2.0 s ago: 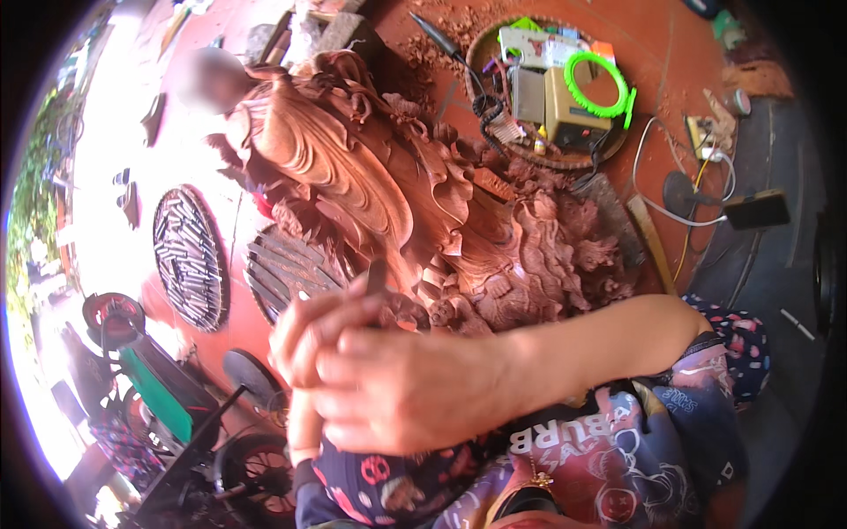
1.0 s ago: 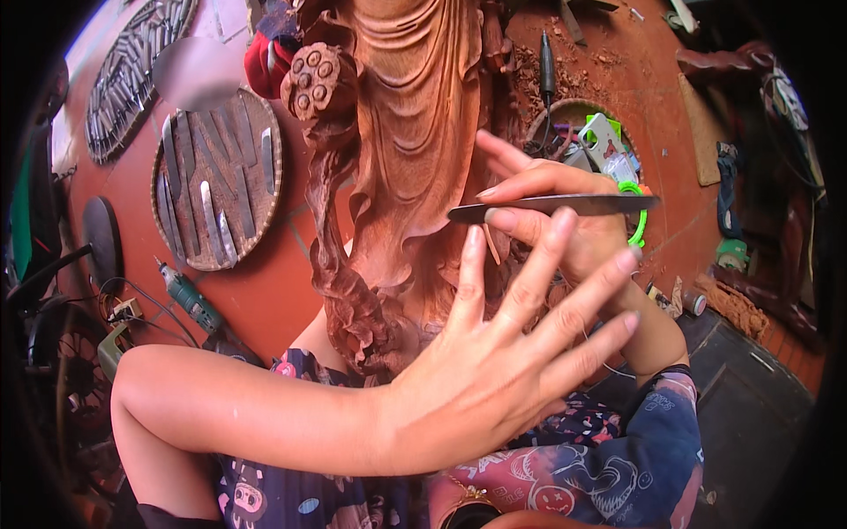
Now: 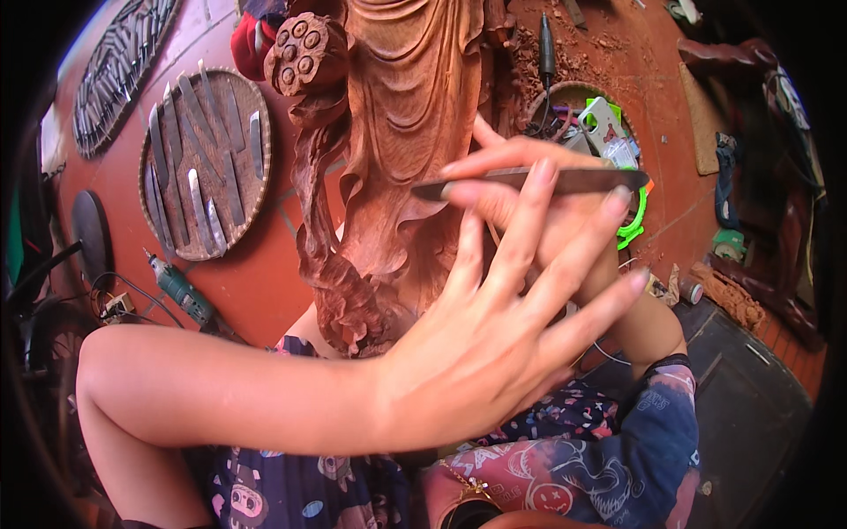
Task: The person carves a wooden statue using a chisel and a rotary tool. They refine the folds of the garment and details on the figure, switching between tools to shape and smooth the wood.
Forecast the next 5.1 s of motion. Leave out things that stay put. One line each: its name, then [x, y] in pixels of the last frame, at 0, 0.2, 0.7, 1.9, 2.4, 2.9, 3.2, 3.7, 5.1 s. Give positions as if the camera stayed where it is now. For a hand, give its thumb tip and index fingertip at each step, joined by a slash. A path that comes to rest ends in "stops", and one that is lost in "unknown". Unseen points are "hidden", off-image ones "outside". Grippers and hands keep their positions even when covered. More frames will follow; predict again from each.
flat steel scraper with rounded ends: [532, 183] [516, 177] [539, 169] [698, 138] [784, 167] [779, 127] [766, 131] [768, 140] [769, 158]
left hand: [549, 360]/[627, 281] [527, 354]/[617, 274] [514, 355]/[613, 276] [432, 399]/[480, 369] [473, 322]/[463, 261] [474, 133]/[499, 138] [503, 153]/[533, 162] [491, 154]/[516, 156] [472, 167]/[497, 180]
right hand: [462, 213]/[447, 203] [449, 215]/[434, 208] [434, 195]/[435, 185] [614, 137]/[579, 114] [524, 179]/[532, 147] [491, 157]/[481, 110] [489, 180]/[482, 133] [490, 178]/[484, 136] [480, 206]/[483, 145]

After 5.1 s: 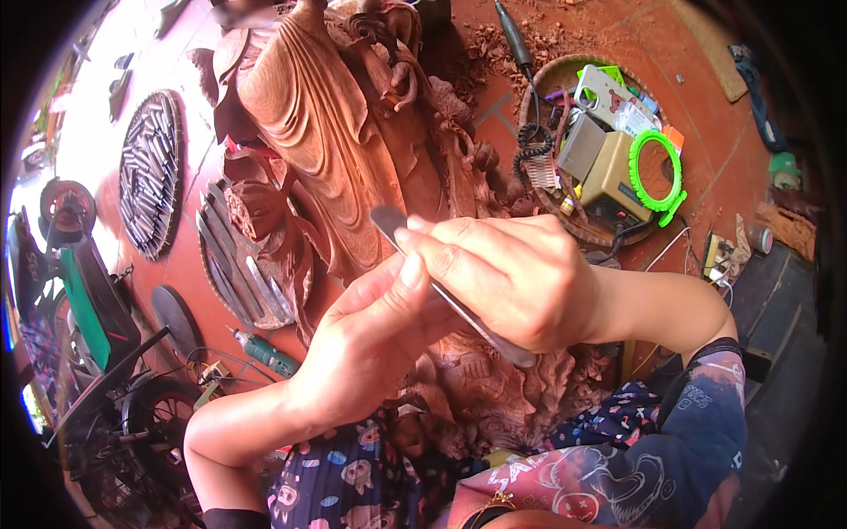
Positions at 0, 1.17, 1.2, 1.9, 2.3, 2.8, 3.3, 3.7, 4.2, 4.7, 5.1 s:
flat steel scraper with rounded ends: [453, 294] [444, 352] [445, 352] [380, 372] [138, 358] [243, 277] [230, 286] [230, 286] hidden hidden hidden
long steel blade with pointed end: hidden hidden hidden hidden hidden hidden [240, 285] [243, 274] [242, 277] [378, 283] [577, 126]
left hand: [403, 247]/[460, 230] [435, 312]/[482, 286] [435, 317]/[479, 290] [355, 392]/[389, 361] [145, 325]/[157, 307] [277, 264]/[272, 265] [247, 290]/[242, 290] [268, 282]/[259, 286] [251, 290]/[244, 294] [314, 356]/[299, 327] [442, 426]/[430, 414]
right hand: [435, 270]/[415, 216] [454, 324]/[439, 278] [454, 329]/[438, 281] [428, 437]/[411, 433] [465, 379]/[410, 369] [517, 318]/[495, 305] [527, 313]/[510, 309] [523, 317]/[508, 313] [505, 338]/[499, 324] [421, 391]/[371, 252] [444, 229]/[426, 220]

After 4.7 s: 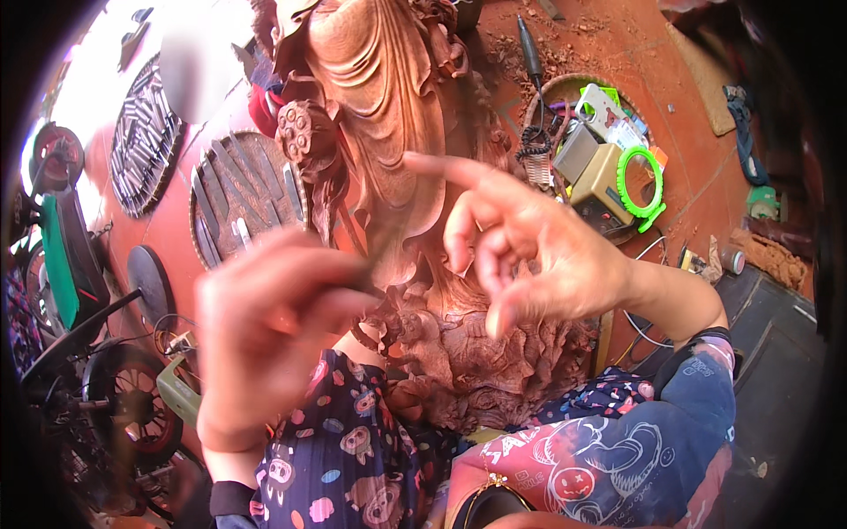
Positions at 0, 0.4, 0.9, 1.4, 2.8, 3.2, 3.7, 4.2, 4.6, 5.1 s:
long steel blade with pointed end: [381, 249] [592, 116] [579, 88] [629, 77] [218, 260] stops
short flat steel chisel blade: [272, 236] [272, 236] [272, 236] [272, 236] [272, 237] [262, 197] [496, 325] [509, 173] [467, 185] [465, 191]
left hand: [329, 298]/[318, 264] [477, 363]/[477, 338] [551, 386]/[616, 343] [593, 401]/[643, 342] [282, 224]/[277, 225] [274, 212]/[271, 220] [442, 324]/[423, 299] [563, 360]/[615, 291] [551, 355]/[603, 260] [544, 352]/[592, 256]
right hand: [467, 315]/[408, 193] [494, 168]/[472, 164] [460, 179]/[453, 170] [499, 134]/[480, 134] [537, 282]/[518, 256] [527, 278]/[521, 251] [521, 304]/[491, 292] [466, 210]/[451, 194] [452, 209]/[441, 193] [449, 215]/[438, 194]

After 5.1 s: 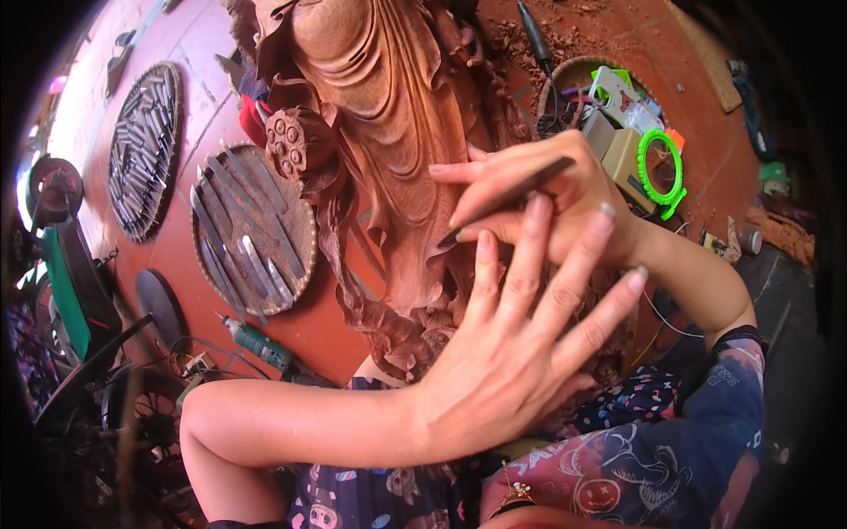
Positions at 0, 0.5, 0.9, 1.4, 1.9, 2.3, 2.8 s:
short flat steel chisel blade: [504, 202] [508, 208] [503, 165] [494, 162] [510, 191] [522, 164] [514, 155]
left hand: [581, 362]/[634, 263] [572, 353]/[629, 263] [574, 348]/[630, 261] [554, 358]/[631, 275] [553, 343]/[632, 285] [548, 325]/[633, 251] [561, 324]/[628, 217]
right hand: [479, 222]/[466, 200] [475, 231]/[467, 210] [464, 224]/[456, 203] [467, 213]/[458, 192] [489, 223]/[470, 211] [490, 218]/[470, 206] [485, 203]/[473, 188]

